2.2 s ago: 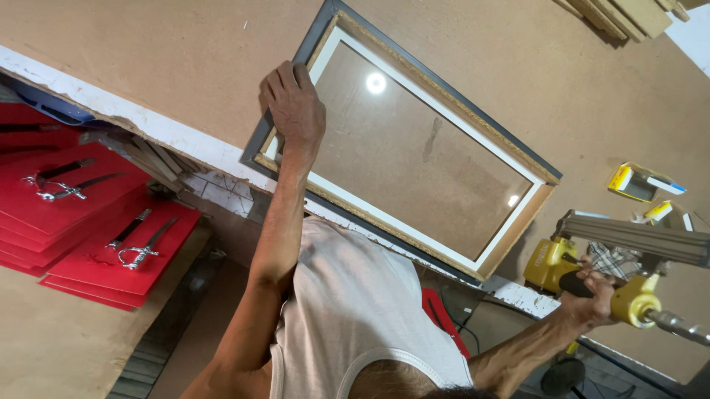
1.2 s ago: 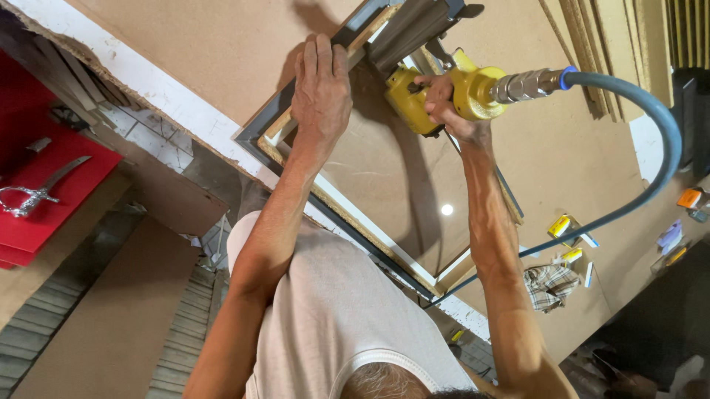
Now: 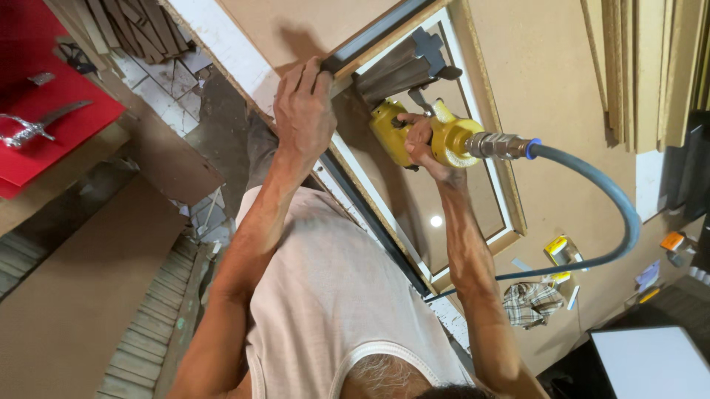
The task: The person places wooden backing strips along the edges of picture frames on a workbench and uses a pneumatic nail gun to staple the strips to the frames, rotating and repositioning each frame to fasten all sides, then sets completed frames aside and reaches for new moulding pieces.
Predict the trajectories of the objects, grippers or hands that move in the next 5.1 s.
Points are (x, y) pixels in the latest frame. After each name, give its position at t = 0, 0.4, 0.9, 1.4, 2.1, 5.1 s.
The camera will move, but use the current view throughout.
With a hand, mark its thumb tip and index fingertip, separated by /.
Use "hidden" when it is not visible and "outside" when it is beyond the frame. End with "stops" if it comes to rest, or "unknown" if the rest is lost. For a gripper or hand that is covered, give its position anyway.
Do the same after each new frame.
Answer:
black picture frame with white border and glass: (413, 144) (406, 148) (411, 149) (418, 154) (399, 149) hidden
yellow pneumatic nail gun: (419, 116) (412, 116) (416, 121) (496, 277) (503, 290) (503, 290)
left hand: (319, 94)/(326, 75) (323, 89)/(328, 74) (323, 88)/(326, 75) (319, 61)/(322, 47) (302, 62)/(307, 34) (410, 30)/(421, 3)
right hand: (411, 141)/(423, 142) (410, 140)/(420, 141) (416, 152)/(425, 154) (476, 293)/(485, 295) (468, 306)/(465, 302) (668, 199)/(670, 195)

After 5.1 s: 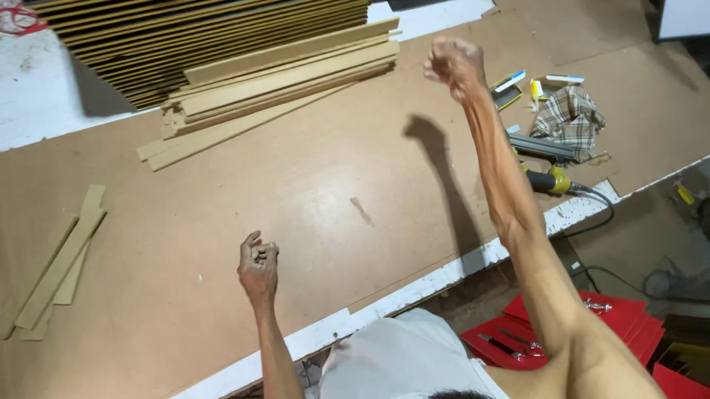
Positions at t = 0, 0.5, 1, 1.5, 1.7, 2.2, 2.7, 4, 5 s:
black picture frame with white border and glass: hidden hidden hidden (303, 84) (332, 170) (335, 213) (336, 222) (332, 229) (332, 229)
yellow pneumatic nail gun: (535, 166) (535, 166) (535, 166) (535, 166) (535, 166) (535, 166) (535, 166) (511, 173) (502, 177)
long wooden strip: hidden hidden hidden hidden hidden hidden hidden (295, 130) (300, 151)
left hand: (267, 247)/(253, 237) (277, 254)/(262, 241) (277, 227)/(267, 222) (132, 157)/(145, 133) (200, 248)/(195, 239) (225, 346)/(207, 355) (317, 173)/(307, 160) (287, 136)/(286, 136) (309, 147)/(307, 144)

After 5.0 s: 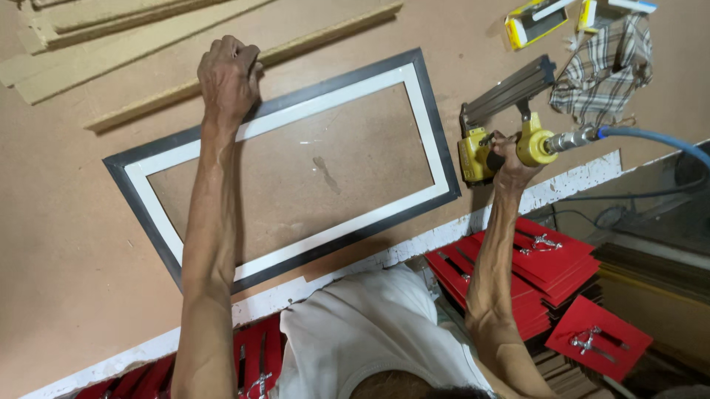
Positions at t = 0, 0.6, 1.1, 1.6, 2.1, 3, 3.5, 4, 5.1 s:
yellow pneumatic nail gun: (503, 133) (504, 135) (505, 136) (453, 107) (429, 106) (345, 132) (347, 136) (265, 169) (265, 176)
long wooden strip: (250, 67) (267, 125) (271, 118) (274, 118) (262, 124) (269, 120) (269, 117) (271, 112) (278, 108)
left hand: (262, 61)/(259, 56) (277, 119)/(279, 114) (276, 112)/(282, 105) (282, 111)/(287, 109) (286, 113)/(292, 107) (302, 114)/(304, 105) (300, 110)/(303, 101) (210, 138)/(217, 125) (233, 149)/(233, 117)
right hand: (505, 142)/(517, 131) (506, 136)/(517, 131) (505, 145)/(510, 143) (465, 123)/(470, 118) (448, 115)/(450, 115) (374, 142)/(375, 130) (375, 146)/(377, 137) (304, 168)/(305, 170) (309, 186)/(308, 185)

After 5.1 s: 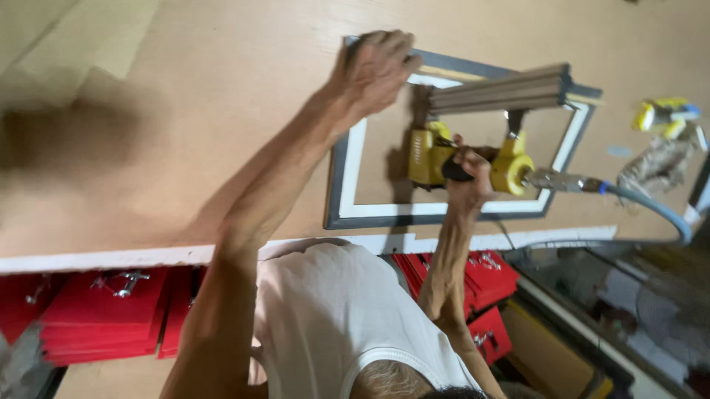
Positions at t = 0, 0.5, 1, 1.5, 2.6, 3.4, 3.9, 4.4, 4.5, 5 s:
black picture frame with white border and glass: (457, 142) (457, 142) (457, 142) (457, 142) (457, 142) (457, 142) (457, 142) (457, 142) (457, 142) (443, 145)
yellow pneumatic nail gun: (472, 142) (484, 126) (478, 110) (459, 98) (459, 104) (439, 72) (426, 70) (431, 71) (433, 75) (421, 138)
short wooden strip: hidden (121, 14) (98, 41) (324, 106) (328, 104) (333, 117) (332, 117) (334, 117) stops
left hand: (392, 82)/(416, 52) (265, 6)/(276, 11) (121, 13)/outside (325, 136)/(322, 124) (327, 120)/(321, 108) (333, 118)/(324, 97) (339, 114)/(326, 96) (336, 116)/(325, 97) (336, 113)/(324, 97) (327, 173)/(321, 161)
right hand: (470, 162)/(474, 162) (485, 142)/(515, 116) (483, 121)/(498, 106) (453, 106)/(463, 99) (457, 121)/(466, 116) (448, 93)/(455, 86) (437, 86)/(444, 89) (441, 87)/(447, 88) (441, 95)/(450, 95) (429, 156)/(441, 154)

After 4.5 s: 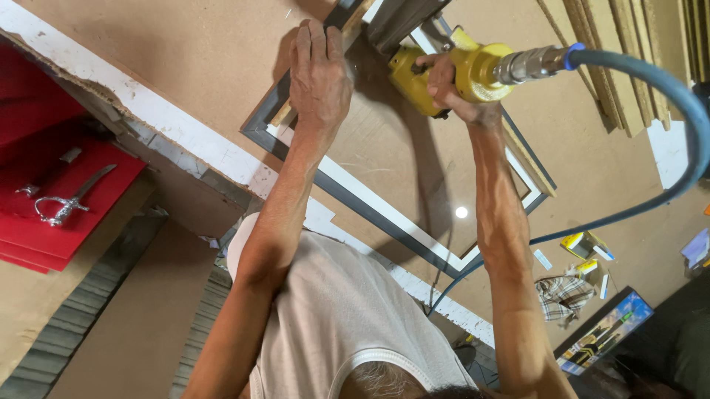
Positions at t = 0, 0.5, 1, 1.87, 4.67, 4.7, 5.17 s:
black picture frame with white border and glass: (397, 131) (410, 144) (406, 141) (422, 137) (416, 182) stops
yellow pneumatic nail gun: (438, 62) (395, 118) (375, 113) (408, 149) (507, 313) stops
long wooden strip: (480, 98) (484, 104) (484, 101) (492, 113) (375, 246) stops
short wooden strip: (324, 60) (328, 51) (321, 57) (334, 46) (470, 253) stops
left hand: (329, 56)/(327, 29) (283, 102)/(285, 82) (291, 102)/(289, 81) (289, 99)/(287, 91) unknown
right hand: (435, 87)/(443, 91) (393, 143)/(405, 147) (379, 141)/(389, 142) (401, 179)/(414, 177) (509, 316)/(516, 320) stops

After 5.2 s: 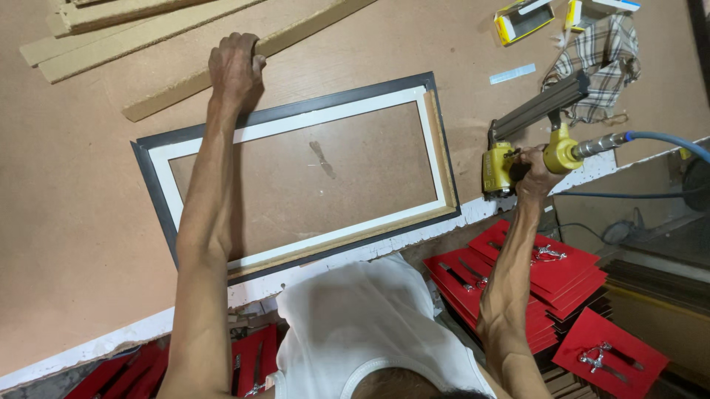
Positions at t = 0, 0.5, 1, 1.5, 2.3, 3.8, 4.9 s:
yellow pneumatic nail gun: (529, 144) (529, 148) (531, 147) (532, 149) (530, 151) (440, 140) (371, 153)
long wooden strip: (261, 50) (269, 87) (284, 120) (286, 122) (285, 133) (286, 143) (284, 141)
left hand: (262, 49)/(256, 37) (271, 89)/(272, 83) (290, 115)/(298, 109) (314, 115)/(322, 107) (314, 126)/(320, 119) (317, 132)/(326, 120) (299, 137)/(302, 131)
right hand: (535, 144)/(545, 140) (535, 145)/(550, 140) (537, 144)/(549, 140) (538, 149)/(551, 141) (533, 151)/(546, 146) (448, 152)/(448, 154) (377, 168)/(379, 162)

